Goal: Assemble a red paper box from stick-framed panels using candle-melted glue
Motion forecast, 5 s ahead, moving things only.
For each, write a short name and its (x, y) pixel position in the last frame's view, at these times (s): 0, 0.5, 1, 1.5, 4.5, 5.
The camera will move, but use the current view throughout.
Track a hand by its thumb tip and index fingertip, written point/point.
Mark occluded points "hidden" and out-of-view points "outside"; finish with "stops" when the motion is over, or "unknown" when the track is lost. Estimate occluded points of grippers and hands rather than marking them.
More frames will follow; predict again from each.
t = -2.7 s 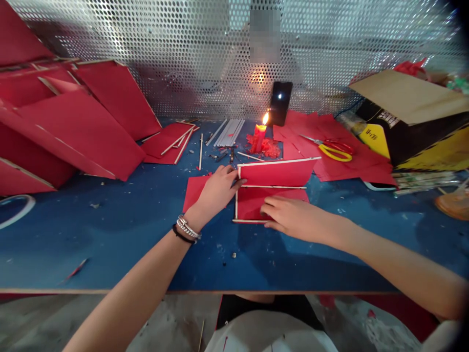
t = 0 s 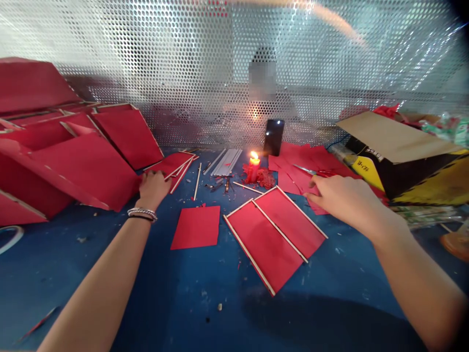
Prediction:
stick-framed red double panel: (277, 235) (277, 235) (277, 235) (277, 235) (240, 175) (219, 258)
narrow red panel with stick edging: (169, 166) (169, 154) (185, 164) (224, 188) hidden hidden
left hand: (173, 177)/(168, 175) (151, 157)/(145, 155) unknown
right hand: (308, 194)/(315, 190) (303, 196)/(310, 196) (301, 187)/(299, 178) (310, 197)/(294, 170) unknown

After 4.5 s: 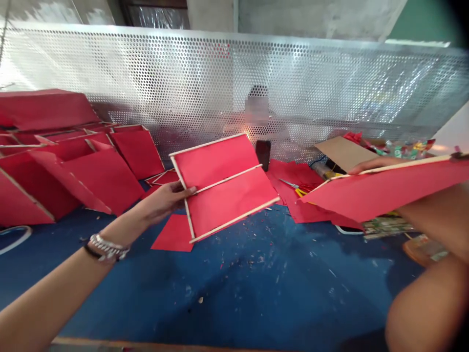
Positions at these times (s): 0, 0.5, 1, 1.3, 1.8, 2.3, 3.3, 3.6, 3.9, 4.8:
stick-framed red double panel: (224, 185) (203, 252) (223, 260) (226, 267) (229, 250) (242, 231) (234, 256) (232, 263) stops
narrow red panel with stick edging: hidden hidden (310, 237) (310, 230) (314, 217) (296, 200) (223, 208) (219, 208) (221, 211) (227, 206)
left hand: (200, 193)/(200, 187) (212, 283)/(197, 268) (199, 250)/(202, 234) (238, 258)/(250, 246) (244, 233)/(245, 231) (244, 217)/(245, 217) unknown

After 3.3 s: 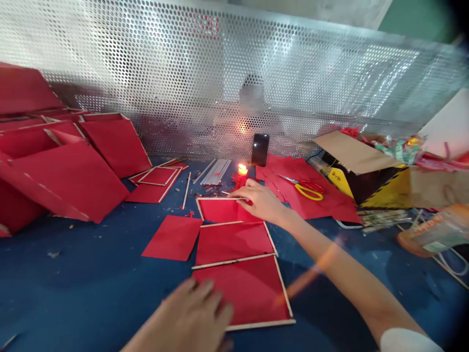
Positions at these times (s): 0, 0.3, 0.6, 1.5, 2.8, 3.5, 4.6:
narrow red panel with stick edging: (227, 210) (223, 210) (224, 214) (228, 206) (235, 218) (235, 208) (233, 213)
right hand: (238, 201)/(227, 199) (236, 201)/(225, 200) (237, 204)/(228, 202) (266, 219)/(266, 202) (265, 220)/(263, 216) (266, 219)/(263, 216) (283, 203)/(276, 201)

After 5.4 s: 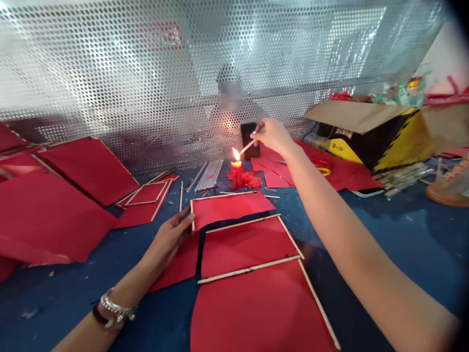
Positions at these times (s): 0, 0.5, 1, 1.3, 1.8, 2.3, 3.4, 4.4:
right hand: (253, 135)/(254, 134) (254, 136)/(258, 130) (257, 136)/(263, 128) (259, 138)/(263, 128) (263, 140)/(266, 131) (260, 141)/(264, 130) (261, 142)/(266, 134) (259, 142)/(265, 134)

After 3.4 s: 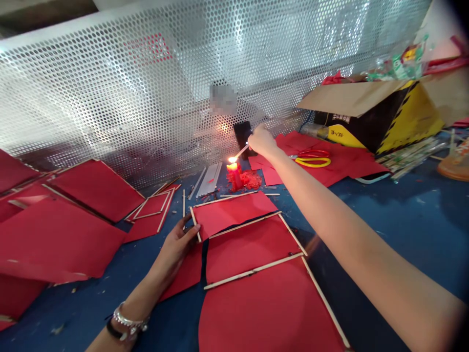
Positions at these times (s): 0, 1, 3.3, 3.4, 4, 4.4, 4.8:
narrow red panel with stick edging: (231, 212) (232, 212) (207, 220) stops
translucent glue stick: (243, 151) (241, 153) (243, 147) (247, 144) (199, 202) (230, 218) (226, 221)
left hand: (202, 225)/(197, 212) (203, 226)/(198, 212) (187, 231)/(194, 228) (188, 232)/(194, 229) (194, 233)/(199, 231) (198, 234)/(201, 233) (200, 233)/(203, 231)
right hand: (253, 141)/(258, 132) (251, 141)/(257, 132) (250, 133)/(251, 132) (254, 127)/(255, 125) (197, 177)/(205, 187) (239, 214)/(233, 213) (235, 217)/(228, 218)

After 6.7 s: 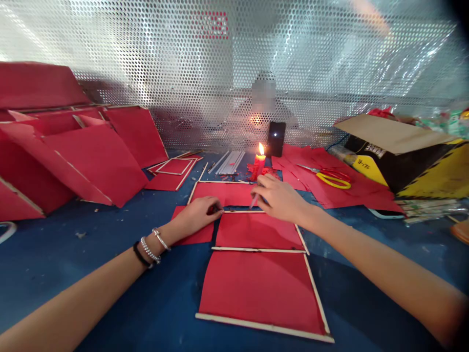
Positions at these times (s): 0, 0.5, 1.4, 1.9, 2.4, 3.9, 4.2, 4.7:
translucent glue stick: (255, 200) (264, 199) (261, 204) (266, 204) (283, 198) (277, 156) stops
right hand: (258, 198)/(254, 197) (271, 194)/(267, 197) (268, 200)/(263, 203) (276, 199)/(275, 205) (292, 191)/(287, 193) (286, 163)/(284, 160) stops

